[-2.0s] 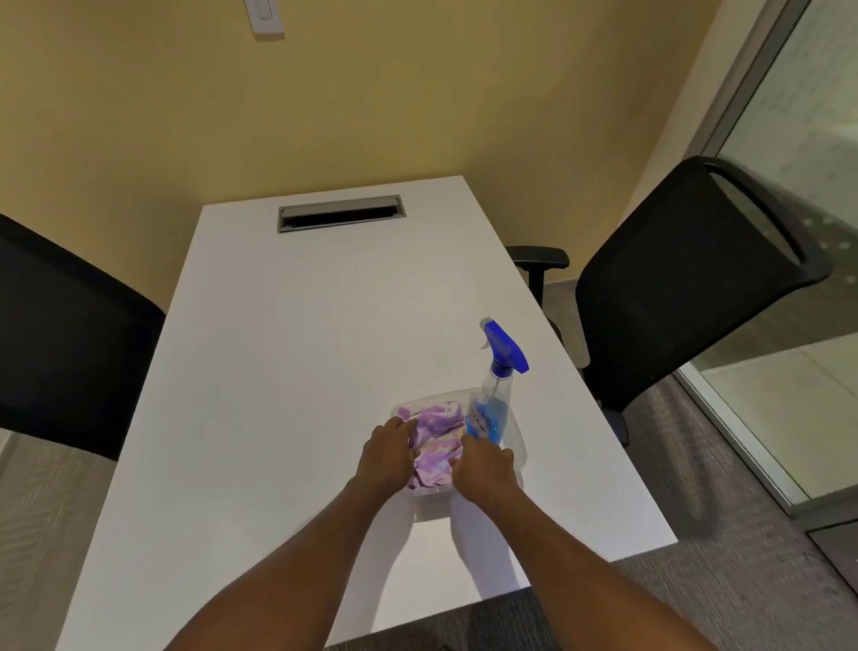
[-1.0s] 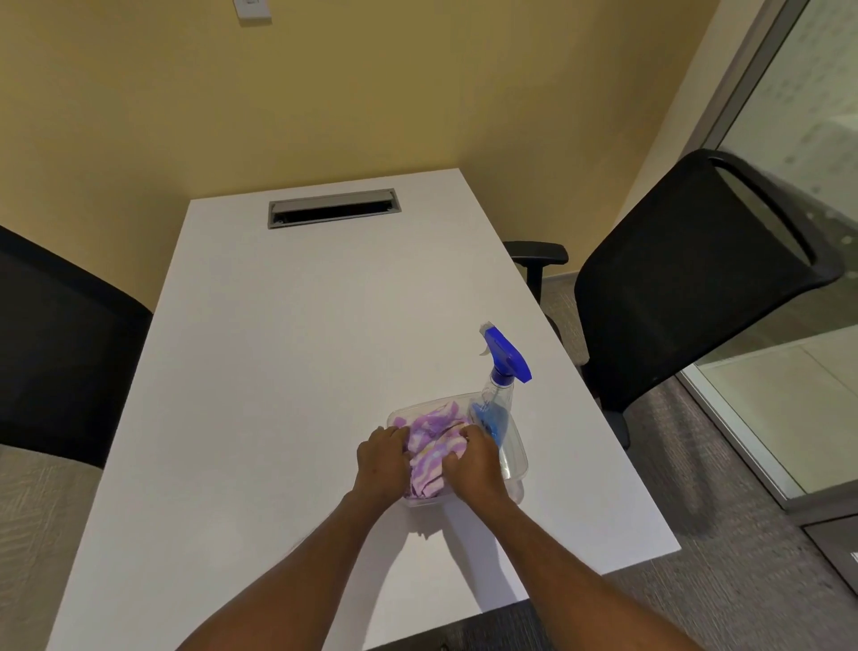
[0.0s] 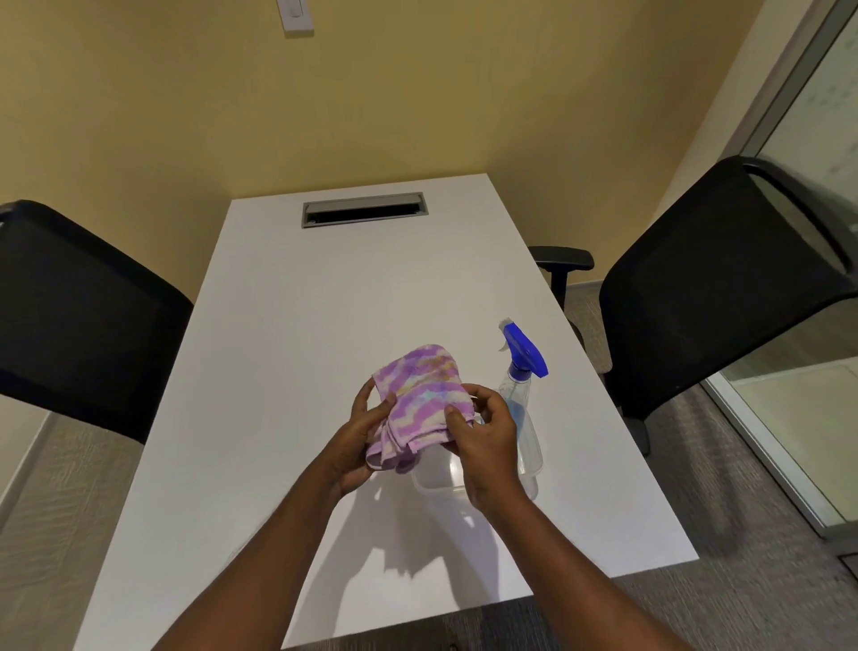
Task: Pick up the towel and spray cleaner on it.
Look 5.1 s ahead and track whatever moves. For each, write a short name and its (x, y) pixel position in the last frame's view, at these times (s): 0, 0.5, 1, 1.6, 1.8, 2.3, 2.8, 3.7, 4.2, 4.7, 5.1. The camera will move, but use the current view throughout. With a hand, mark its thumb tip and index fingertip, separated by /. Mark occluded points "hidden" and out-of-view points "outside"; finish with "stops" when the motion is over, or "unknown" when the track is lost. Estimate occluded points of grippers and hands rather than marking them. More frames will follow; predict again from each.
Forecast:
purple patterned towel: (420, 404) (431, 417) (441, 435) (425, 418) (417, 411) (421, 395) (433, 393) (437, 393) (446, 398) (443, 406) (445, 406)
spray bottle with blue nozzle: (516, 391) (516, 391) (516, 391) (509, 392) (505, 374) (538, 397) (542, 484) (552, 529) (552, 523) (558, 440) (535, 395)
left hand: (396, 400)/(386, 381) (427, 415)/(382, 362) (423, 429)/(410, 390) (407, 411)/(389, 369) (398, 402)/(381, 362) (403, 384)/(388, 340) (419, 382)/(407, 339) (431, 386)/(423, 340) (440, 395)/(439, 349) (429, 412)/(445, 365) (430, 415)/(446, 366)
right hand: (448, 403)/(462, 385) (465, 426)/(479, 411) (498, 415)/(530, 412) (493, 364)/(499, 347) (488, 346)/(497, 315) (493, 325)/(498, 327) (468, 418)/(477, 406) (468, 462)/(477, 451) (478, 467)/(488, 444) (534, 389)/(524, 343) (516, 361)/(520, 323)

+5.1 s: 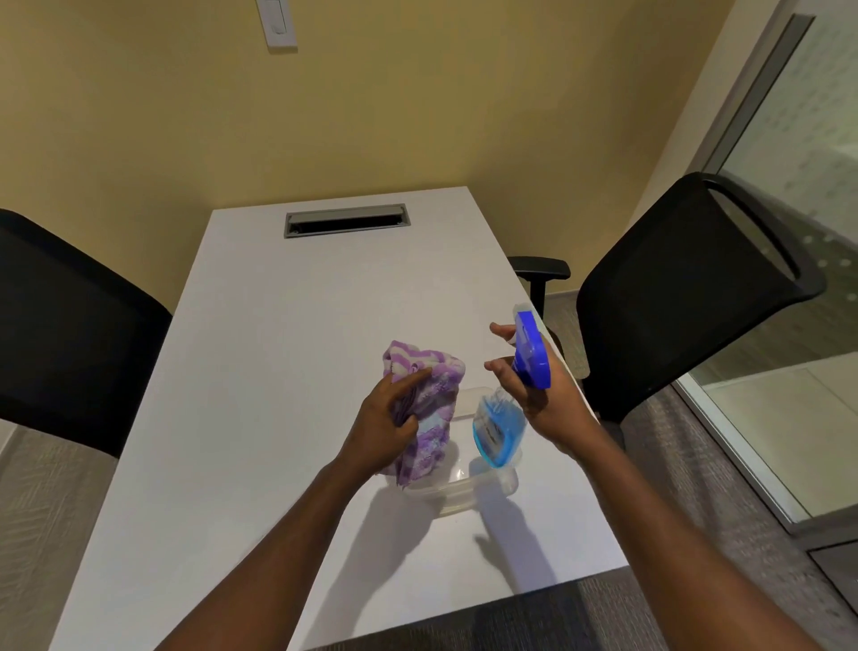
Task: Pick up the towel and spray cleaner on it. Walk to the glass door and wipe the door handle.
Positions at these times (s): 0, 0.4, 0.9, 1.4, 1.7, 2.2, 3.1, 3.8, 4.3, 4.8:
purple patterned towel: (425, 409) (426, 423) (424, 426) (434, 448) (459, 493) (573, 583) outside outside outside outside
spray bottle with blue nozzle: (511, 396) (495, 408) (489, 410) (488, 408) (492, 411) (492, 411) (492, 411) hidden hidden hidden
left hand: (411, 419)/(426, 370) (416, 422)/(421, 377) (421, 418)/(415, 379) (430, 440)/(426, 398) (469, 493)/(461, 445) (592, 575)/(604, 527) outside outside outside outside
right hand: (492, 364)/(496, 327) (481, 375)/(485, 351) (475, 375)/(480, 353) (485, 407)/(513, 373) (518, 473)/(532, 469) (594, 555)/(603, 534) outside outside outside outside

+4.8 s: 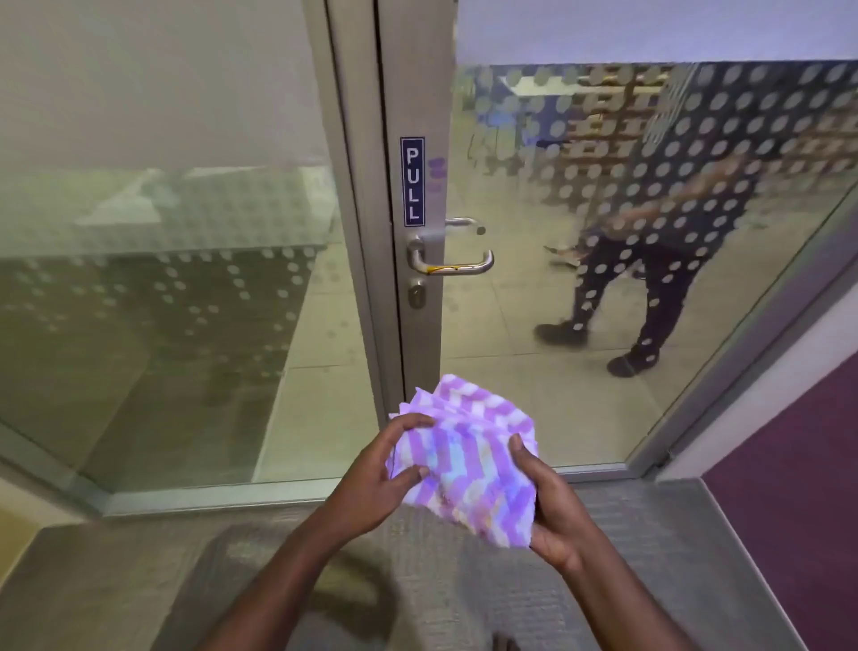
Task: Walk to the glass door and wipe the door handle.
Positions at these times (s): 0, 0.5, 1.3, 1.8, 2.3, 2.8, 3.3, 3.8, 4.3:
purple patterned towel: (466, 459) (521, 383) (534, 322) (522, 245) (481, 243) (473, 251) (449, 264) (425, 258) (423, 260)
left hand: (425, 466)/(435, 427) (489, 392)/(499, 354) (446, 307)/(439, 277) (409, 236)/(385, 190) (392, 184)/(359, 136) (392, 178)/(362, 126) (386, 177)/(363, 128) stops
right hand: (502, 438)/(462, 442) (559, 360)/(489, 360) (557, 297)/(524, 306) (502, 269)/(530, 249) (465, 279)/(477, 243) (457, 283)/(473, 248) (434, 297)/(433, 253) (415, 267)/(405, 262) (413, 273)/(415, 283)

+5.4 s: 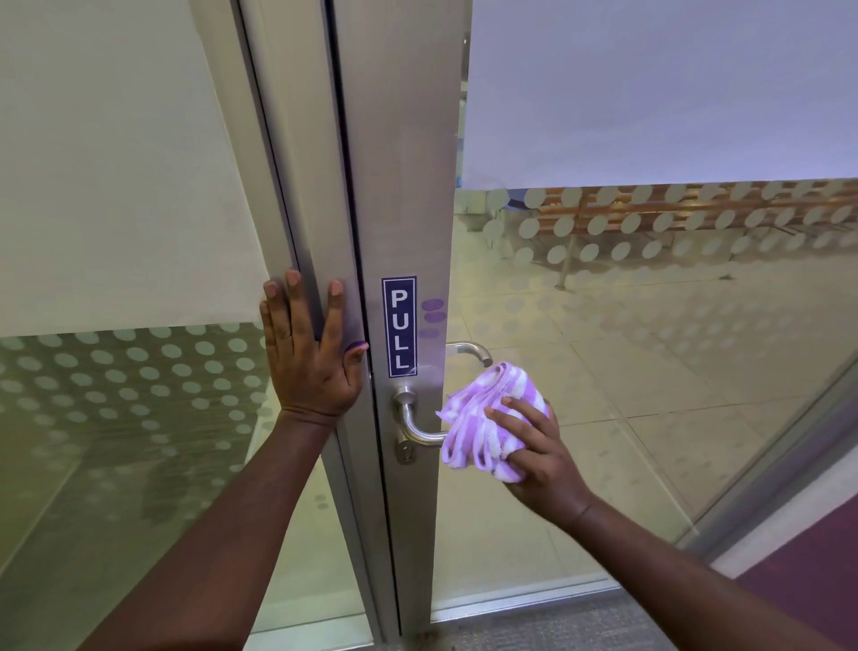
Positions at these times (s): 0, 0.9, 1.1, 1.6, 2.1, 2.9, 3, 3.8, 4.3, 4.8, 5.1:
purple patterned towel: (489, 420) (399, 434) (406, 444) (462, 299) (441, 280) (446, 344) (446, 346) (484, 361) (560, 361) (521, 493) (510, 557)
left hand: (360, 334)/(329, 275) (360, 335)/(331, 278) (360, 334)/(331, 277) (375, 336)/(333, 277) (369, 332)/(332, 277) (368, 333)/(330, 277) (367, 333)/(331, 277) (370, 334)/(330, 278) (363, 335)/(326, 281) (382, 452)/(371, 402) (422, 535)/(423, 495)
right hand: (491, 444)/(511, 462) (392, 466)/(388, 465) (405, 471)/(409, 468) (439, 334)/(477, 321) (430, 314)/(429, 278) (431, 378)/(427, 346) (431, 377)/(426, 351) (478, 399)/(462, 392) (528, 398)/(532, 384) (538, 474)/(542, 493) (517, 512)/(520, 518)

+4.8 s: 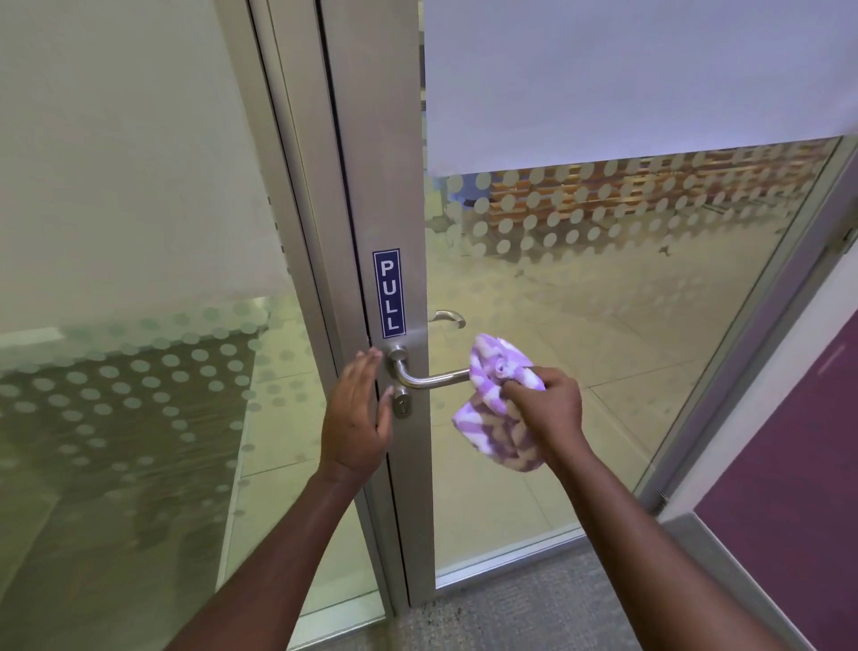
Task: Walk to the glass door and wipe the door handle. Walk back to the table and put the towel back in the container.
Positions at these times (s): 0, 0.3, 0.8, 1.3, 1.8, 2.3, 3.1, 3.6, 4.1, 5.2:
purple patterned towel: (499, 403) (496, 454) (527, 495) (597, 611) outside outside hidden hidden hidden hidden
left hand: (388, 387)/(375, 350) (426, 447)/(423, 423) (501, 491)/(497, 475) (598, 630)/(549, 587) outside outside unknown
right hand: (509, 388)/(514, 399) (498, 422)/(500, 424) unknown

